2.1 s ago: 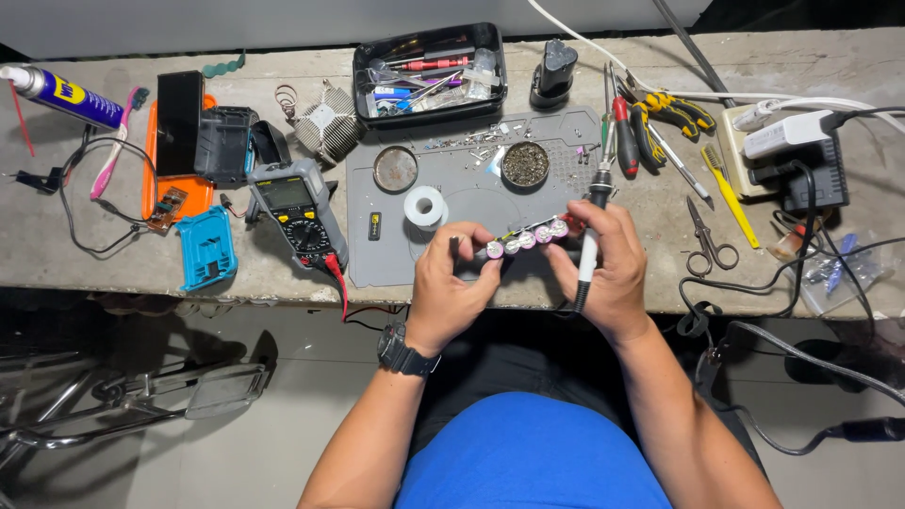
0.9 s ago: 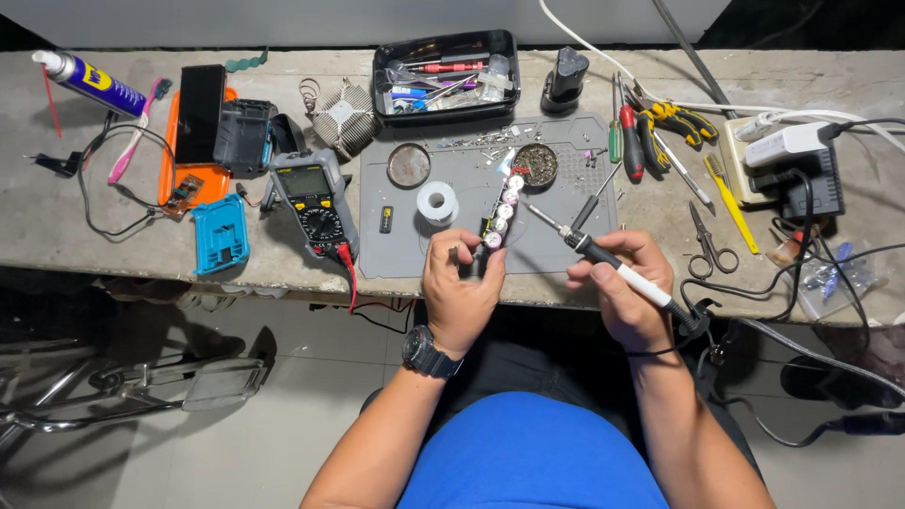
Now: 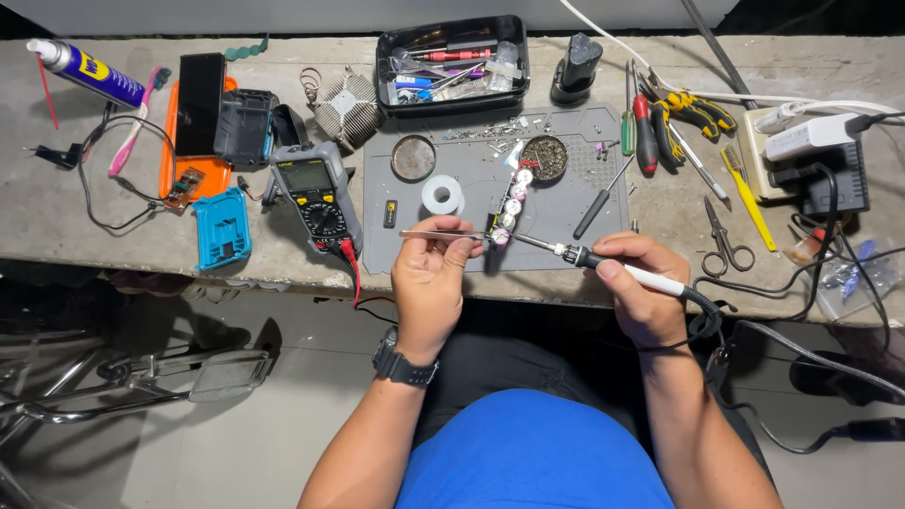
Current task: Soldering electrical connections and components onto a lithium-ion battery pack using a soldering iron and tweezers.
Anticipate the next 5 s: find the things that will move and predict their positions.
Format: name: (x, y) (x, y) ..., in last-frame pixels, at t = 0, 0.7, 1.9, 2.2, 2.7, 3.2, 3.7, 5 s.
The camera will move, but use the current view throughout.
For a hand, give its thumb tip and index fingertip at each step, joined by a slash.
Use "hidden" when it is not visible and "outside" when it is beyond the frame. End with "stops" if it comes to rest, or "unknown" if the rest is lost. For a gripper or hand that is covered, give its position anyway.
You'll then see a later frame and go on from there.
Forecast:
white and black soldering iron: (611, 267) (606, 268) (604, 269) (663, 222) (648, 223) (647, 283) (684, 295) (702, 285)
metal tweezers: (443, 235) (454, 243) (456, 243) (456, 245) (449, 233) (542, 208) (581, 204) (580, 194)
left hand: (466, 237)/(457, 224) (476, 237)/(474, 238) (479, 234)/(475, 238) (480, 236)/(477, 239) (476, 234)/(458, 222) (556, 205)/(549, 207) (585, 203)/(578, 203) (577, 196)/(573, 198)
right hand: (599, 264)/(600, 252) (597, 264)/(599, 252) (587, 272)/(593, 257) (645, 220)/(652, 206) (643, 208)/(645, 206) (624, 283)/(636, 263) (660, 290)/(666, 283) (711, 267)/(695, 262)

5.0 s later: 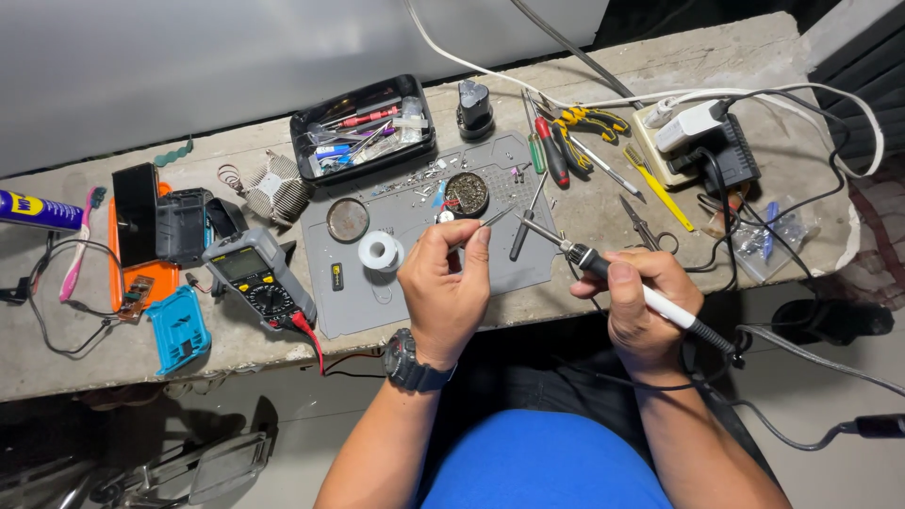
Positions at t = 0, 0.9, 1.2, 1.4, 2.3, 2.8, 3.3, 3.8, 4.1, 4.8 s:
white and black soldering iron: (619, 281) (571, 290) (585, 248) (538, 218) (541, 255) (522, 285) (551, 262) (582, 239) stops
metal tweezers: (484, 226) (471, 234) (415, 230) (375, 247) (321, 284) hidden hidden hidden hidden hidden
left hand: (482, 228)/(478, 231) (466, 231)/(464, 233) (422, 232)/(414, 228) (383, 249)/(366, 246) (314, 297)/(323, 278) (383, 300)/(376, 306) (357, 247)/(365, 245) (431, 172)/(423, 174) (450, 164)/(441, 167) (452, 169)/(445, 166)
right hand: (621, 264)/(610, 261) (552, 296)/(561, 284) (562, 244)/(568, 232) (521, 214)/(528, 204) (521, 248)/(525, 233) (511, 283)/(517, 265) (538, 260)/(546, 244) (568, 230)/(580, 223) (557, 224)/(571, 219) (564, 222)/(576, 217)

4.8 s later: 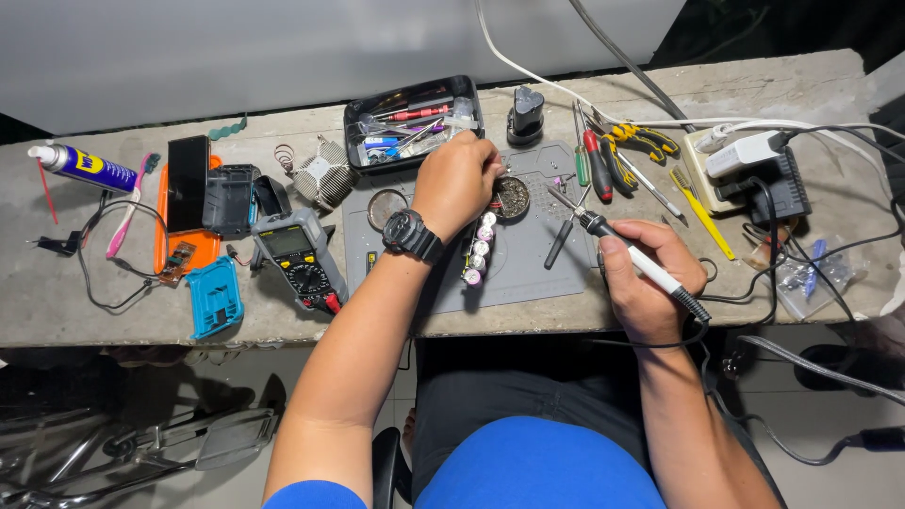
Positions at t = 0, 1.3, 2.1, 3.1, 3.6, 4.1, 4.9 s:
white and black soldering iron: (622, 246) (614, 245) (611, 286) (523, 260) (559, 283) (572, 336) (557, 343)
short piece of solder wire: hidden (494, 165) (446, 268) (454, 283) (452, 285) (456, 285) (460, 282)
left hand: (498, 170)/(491, 167) (492, 171)/(486, 169) (439, 265)/(442, 264) (432, 287)/(436, 293) (437, 288)/(436, 293) (442, 287)/(442, 292) (445, 285)/(445, 291)
right hand: (609, 234)/(622, 230) (600, 234)/(613, 231) (591, 288)/(604, 271) (503, 261)/(499, 236) (541, 290)/(550, 258) (556, 339)/(565, 322) (540, 341)/(549, 329)

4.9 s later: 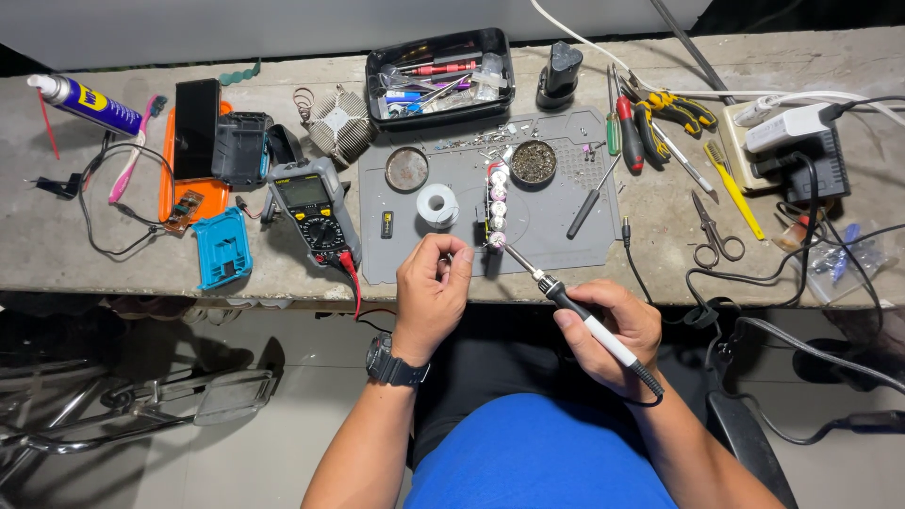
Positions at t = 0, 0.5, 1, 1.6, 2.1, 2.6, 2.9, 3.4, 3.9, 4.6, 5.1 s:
white and black soldering iron: (578, 312) (577, 313) (575, 311) (576, 311) (577, 311) (575, 310) (575, 310) (574, 311) (580, 309) (569, 312) (602, 302)
metal tweezers: hidden hidden hidden hidden hidden hidden hidden hidden hidden (387, 244) (459, 237)
short piece of solder wire: (481, 246) (481, 246) (480, 246) (481, 246) (482, 246) (483, 246) (484, 244) (485, 244) (445, 240) hidden hidden
left hand: (465, 248)/(465, 255) (464, 247)/(465, 255) (465, 248)/(466, 254) (466, 246)/(465, 253) (468, 247)/(467, 253) (470, 247)/(470, 253) (471, 246)/(469, 254) (473, 245)/(472, 251) (432, 240)/(432, 240) (390, 254)/(400, 213) (430, 225)/(445, 219)
right hand: (560, 310)/(571, 298) (560, 308)/(571, 296) (558, 309)/(567, 297) (558, 308)/(568, 296) (559, 309)/(569, 296) (558, 309)/(568, 296) (559, 311)/(569, 299) (559, 308)/(568, 296) (564, 308)/(574, 295) (551, 311)/(562, 293) (586, 301)/(592, 282)

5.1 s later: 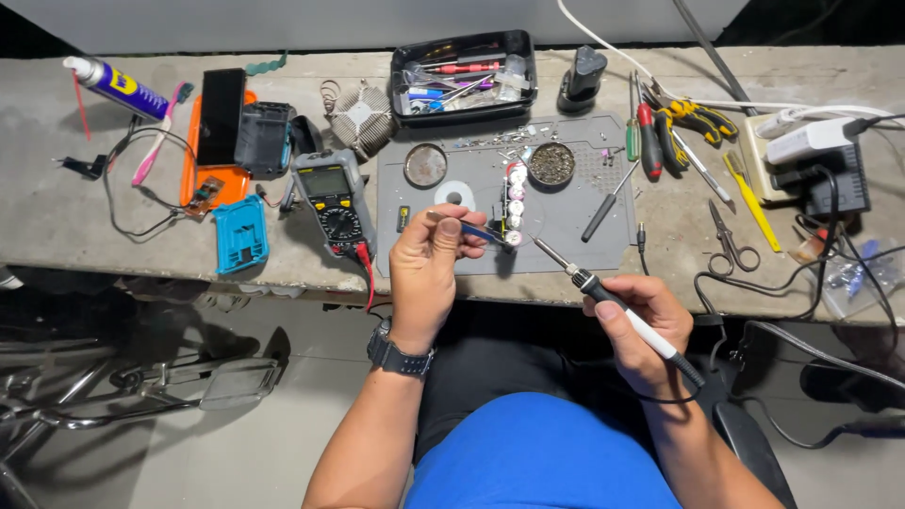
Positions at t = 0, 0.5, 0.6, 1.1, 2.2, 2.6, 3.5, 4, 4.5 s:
white and black soldering iron: (617, 304) (604, 308) (603, 308) (597, 310) (584, 321) (579, 331) stops
metal tweezers: (478, 232) (457, 223) (450, 220) (462, 234) (477, 243) stops
left hand: (450, 218)/(465, 213) (458, 228)/(444, 203) (447, 225)/(444, 211) (478, 237)/(468, 227) (487, 235)/(485, 239) stops
right hand: (601, 302)/(607, 283) (588, 307)/(597, 289) (585, 308)/(595, 290) (578, 309)/(588, 294) (568, 321)/(565, 305) (561, 330)/(550, 312) stops

